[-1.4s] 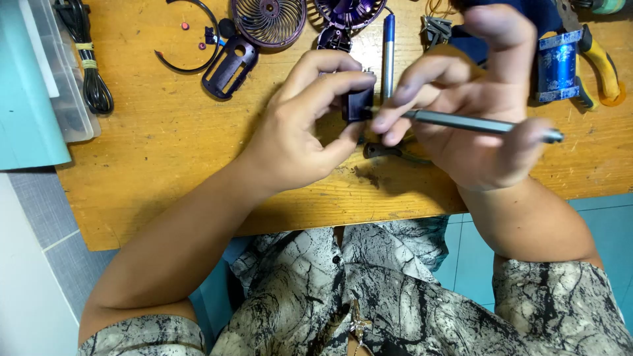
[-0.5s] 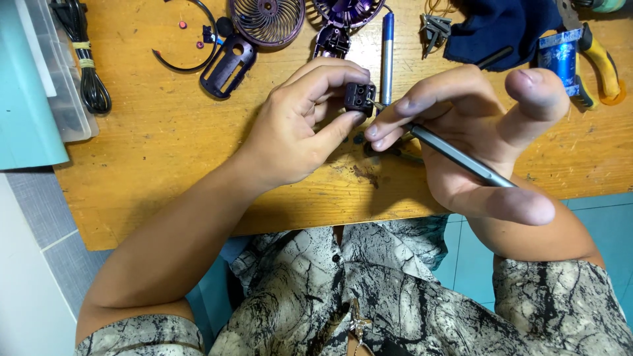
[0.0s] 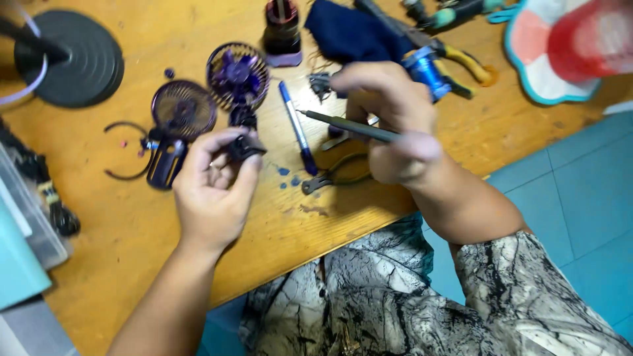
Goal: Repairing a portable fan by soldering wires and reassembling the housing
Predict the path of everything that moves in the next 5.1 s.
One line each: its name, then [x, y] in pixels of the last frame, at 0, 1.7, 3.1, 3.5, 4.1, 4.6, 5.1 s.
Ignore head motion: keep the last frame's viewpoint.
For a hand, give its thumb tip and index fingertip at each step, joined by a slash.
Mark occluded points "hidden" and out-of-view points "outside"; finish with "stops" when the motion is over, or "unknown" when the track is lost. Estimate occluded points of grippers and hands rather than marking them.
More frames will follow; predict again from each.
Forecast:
small purple fan base piece: [243, 148] [284, 170] hidden [259, 169] stops
grey precision screwdriver: [358, 128] [342, 117] [314, 183] [333, 182] [322, 182] [308, 214] [212, 228]
green and black soldering iron: [450, 15] hidden [452, 94] [401, 84] [378, 86] [377, 94] [337, 104]
left hand: [256, 160]/[240, 136] [291, 175]/[279, 158] [309, 187]/[320, 181] [330, 193]/[338, 185] [315, 199]/[323, 196] [307, 237]/[306, 238] [224, 232]/[208, 234]

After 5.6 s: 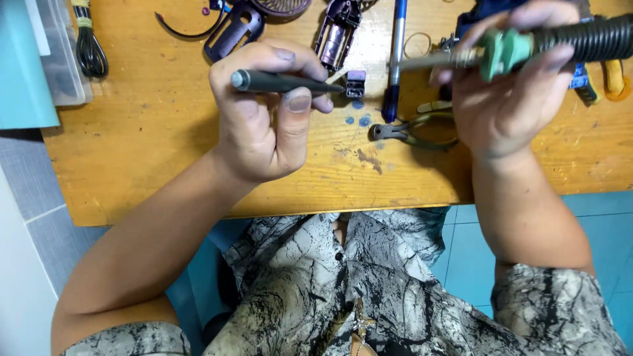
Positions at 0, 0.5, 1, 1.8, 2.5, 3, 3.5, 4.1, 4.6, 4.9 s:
grey precision screwdriver: [287, 84] [293, 93] [294, 91] [298, 91] stops
green and black soldering iron: [519, 49] [501, 68] [492, 72] [496, 71] [494, 74] [496, 75] [492, 76] [489, 78] [492, 81] [495, 83]
left hand: [303, 93]/[282, 70] [312, 102]/[298, 88] [313, 98]/[297, 83] [313, 98]/[298, 84] [315, 99]/[299, 85] [314, 99]/[299, 85] [315, 100]/[299, 85] stops
right hand: [564, 53]/[525, 23] [523, 66]/[497, 53] [512, 70]/[489, 53] [505, 68]/[484, 54] [505, 75]/[488, 55] [512, 74]/[493, 55] [508, 76]/[487, 57] [506, 78]/[491, 57] [504, 85]/[488, 62] [505, 87]/[487, 65]

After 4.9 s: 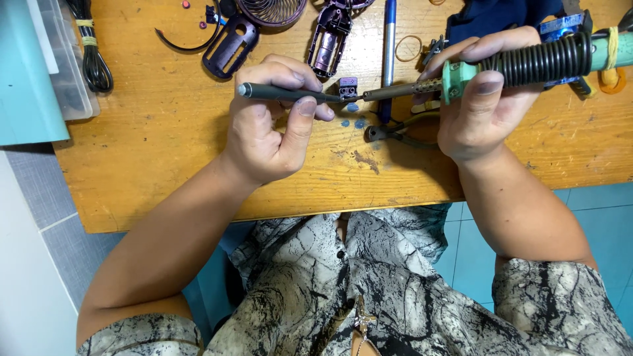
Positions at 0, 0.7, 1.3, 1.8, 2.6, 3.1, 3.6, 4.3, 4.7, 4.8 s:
green and black soldering iron: [481, 75] [478, 86] [476, 87] [474, 84] [490, 85] [496, 82] [483, 82] [483, 83] [491, 82] [489, 82]
right hand: [489, 79]/[474, 57] [480, 91]/[470, 64] [477, 96]/[468, 68] [477, 91]/[467, 64] [497, 95]/[484, 65] [508, 87]/[494, 59] [492, 89]/[479, 62] [491, 88]/[478, 61] [501, 87]/[487, 61] [500, 84]/[487, 58]

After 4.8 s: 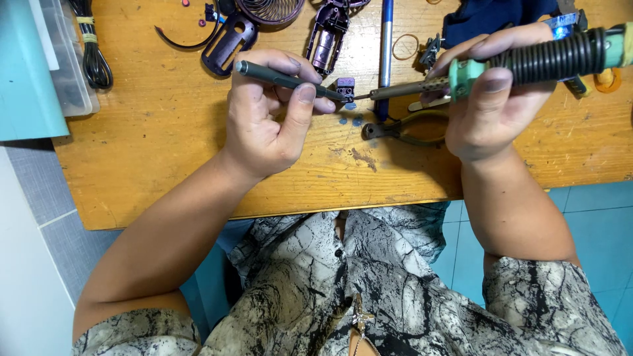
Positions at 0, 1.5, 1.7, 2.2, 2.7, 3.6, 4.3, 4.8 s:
green and black soldering iron: [485, 75] [483, 71] [481, 73] [481, 74] [484, 73] [479, 79] [481, 74] [467, 79]
left hand: [307, 89]/[291, 71] [311, 94]/[294, 78] [312, 95]/[296, 78] [316, 97]/[301, 79] [314, 97]/[298, 80] [310, 96]/[292, 78] [303, 84]/[283, 67] [308, 83]/[288, 65]
right hand: [496, 76]/[483, 52] [495, 73]/[482, 50] [490, 73]/[480, 51] [488, 71]/[479, 51] [491, 73]/[481, 53] [485, 82]/[476, 58] [491, 79]/[482, 53] [471, 87]/[468, 59]

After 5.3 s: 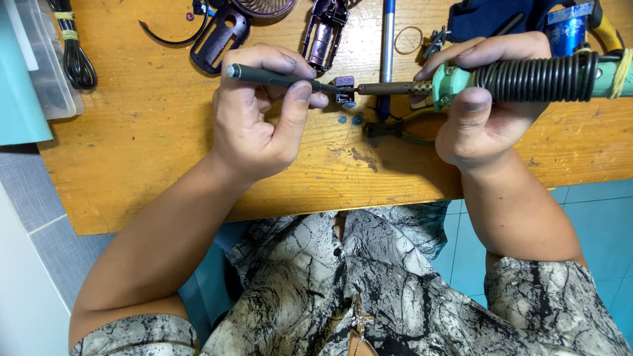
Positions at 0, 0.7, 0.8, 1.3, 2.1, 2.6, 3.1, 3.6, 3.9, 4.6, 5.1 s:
grey precision screwdriver: [281, 80] [286, 86] [287, 86] [290, 84] [289, 84] [287, 101] [367, 143] [362, 123] [360, 113] [360, 115] [364, 117]
green and black soldering iron: [473, 84] [489, 81] [489, 82] [485, 83] [482, 88] [512, 91] [417, 136] [444, 130] [436, 127] stops
left hand: [303, 86]/[283, 68] [309, 90]/[288, 73] [309, 90]/[287, 74] [311, 89]/[292, 72] [310, 89]/[291, 72] [316, 105]/[307, 88] [348, 130]/[396, 118] [383, 125]/[404, 89] outside outside unknown
right hand: [475, 94]/[474, 63] [497, 94]/[488, 57] [497, 94]/[487, 57] [490, 92]/[484, 59] [486, 96]/[482, 65] [507, 102]/[501, 66] [387, 132]/[393, 126] [396, 131]/[408, 110] [384, 139]/[394, 122] stops

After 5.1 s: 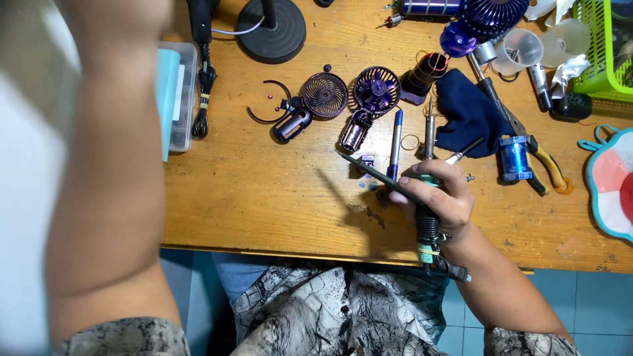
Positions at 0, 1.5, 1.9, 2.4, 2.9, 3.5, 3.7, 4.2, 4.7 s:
small purple fan base piece: [367, 162] [367, 162] [367, 162] [367, 162] [367, 162] [367, 167] [367, 169] [374, 151] [285, 129]
grey precision screwdriver: [382, 178] [398, 193] [388, 190] [385, 191] [407, 188] [512, 137] [496, 135] [490, 140] [484, 146]
green and black soldering iron: [428, 188] [430, 198] [434, 194] [449, 185] [433, 238] [523, 170] [505, 164] [483, 161] [475, 155]
left hand: [279, 173]/[321, 128] [396, 202]/[412, 171] [370, 177]/[381, 171] [380, 189]/[399, 184] [419, 210]/[426, 195] [376, 187]/[387, 147] [367, 183]/[380, 143] [376, 168]/[372, 144] [293, 143]/[290, 119]
right hand: [396, 193]/[399, 182] [399, 207]/[403, 191] [409, 221]/[414, 183] [425, 193]/[446, 160] [414, 247]/[441, 223] [523, 165]/[520, 148] [498, 159]/[501, 136] [491, 179]/[470, 137] [500, 149]/[490, 127]

